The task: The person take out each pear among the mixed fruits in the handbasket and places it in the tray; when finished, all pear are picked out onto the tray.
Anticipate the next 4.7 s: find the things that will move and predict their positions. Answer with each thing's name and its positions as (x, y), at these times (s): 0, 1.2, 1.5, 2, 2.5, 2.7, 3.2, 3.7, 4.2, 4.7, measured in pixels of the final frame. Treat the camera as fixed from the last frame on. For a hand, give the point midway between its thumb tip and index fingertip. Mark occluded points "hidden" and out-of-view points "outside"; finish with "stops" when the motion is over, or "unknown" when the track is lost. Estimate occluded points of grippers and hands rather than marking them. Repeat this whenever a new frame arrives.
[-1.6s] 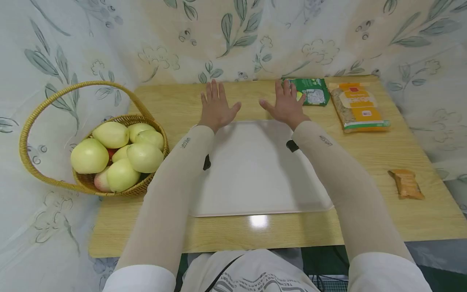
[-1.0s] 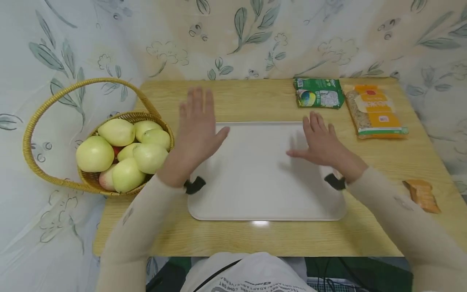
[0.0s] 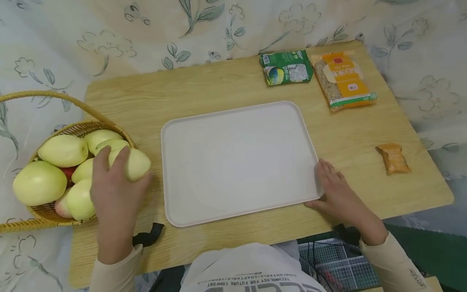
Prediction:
round pale yellow pear: (131, 164) (282, 120) (284, 124) stops
yellow-green pear: (82, 200) (82, 200) (82, 200) (86, 190) (90, 190) (108, 178) (208, 122) (226, 124) (237, 126) (243, 131)
left hand: (142, 161) (286, 114) (210, 115) (86, 190) (90, 187) (111, 174) (208, 121) (229, 122) (239, 123) (246, 127)

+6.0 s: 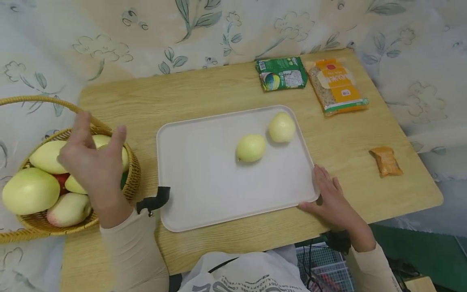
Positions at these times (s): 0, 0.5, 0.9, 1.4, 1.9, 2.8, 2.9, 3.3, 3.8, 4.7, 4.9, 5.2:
oval pale yellow pear: (117, 159) (117, 159) (109, 158) (109, 159) (110, 158) (130, 142) (140, 140) (175, 143) (202, 149) (212, 152) stops

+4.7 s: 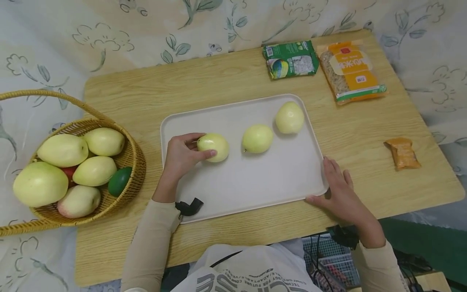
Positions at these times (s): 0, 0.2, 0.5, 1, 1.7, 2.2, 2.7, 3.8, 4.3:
oval pale yellow pear: (213, 148) (214, 147) (213, 147) (221, 141) stops
large yellow-green pear: (40, 184) (40, 184) (40, 184) (40, 184) (32, 186) (36, 188) (36, 189) (68, 166) (102, 156)
left hand: (212, 144) (213, 144) (206, 140) (122, 137) (23, 169) (34, 183) (38, 188) (64, 163) (98, 151)

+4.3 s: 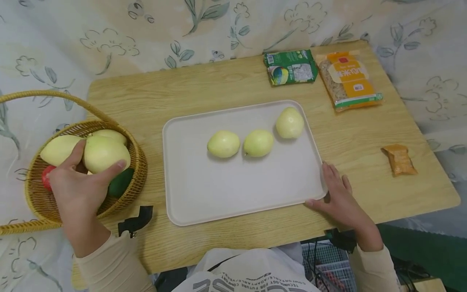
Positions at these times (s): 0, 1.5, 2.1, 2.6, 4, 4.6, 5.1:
large yellow-green pear: (107, 155) (176, 151) (181, 152) (180, 154) (187, 154) stops
left hand: (103, 151) (178, 147) (181, 147) (182, 149) (55, 139) (75, 142) (77, 141)

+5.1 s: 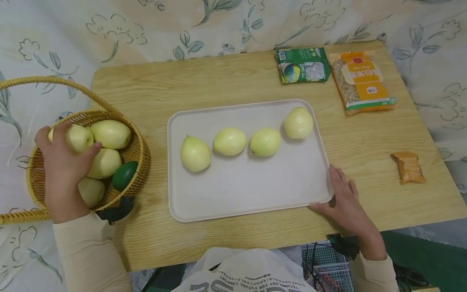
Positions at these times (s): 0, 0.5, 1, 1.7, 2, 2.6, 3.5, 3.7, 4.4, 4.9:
elongated pale yellow pear: (72, 139) (74, 137) (78, 139) (111, 139) (127, 143) (165, 160) (187, 179) (189, 181) (196, 186) (205, 196)
left hand: (81, 133) (74, 130) (72, 133) (109, 137) (125, 143) (161, 162) (183, 184) (186, 186) (197, 191) (129, 168)

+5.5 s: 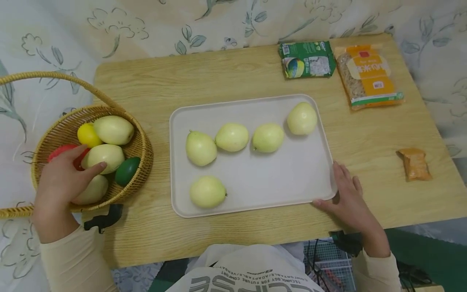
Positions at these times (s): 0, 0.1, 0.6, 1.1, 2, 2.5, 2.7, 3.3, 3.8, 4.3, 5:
tapered pale yellow pear: (103, 159) (105, 158) (107, 157) (108, 157) (111, 153) (158, 152) (177, 155) (214, 161) (234, 175) (238, 179) (238, 194)
left hand: (96, 153) (101, 153) (110, 155) (112, 158) (110, 154) (157, 154) (174, 156) (212, 165) (234, 176) (240, 180) (158, 129)

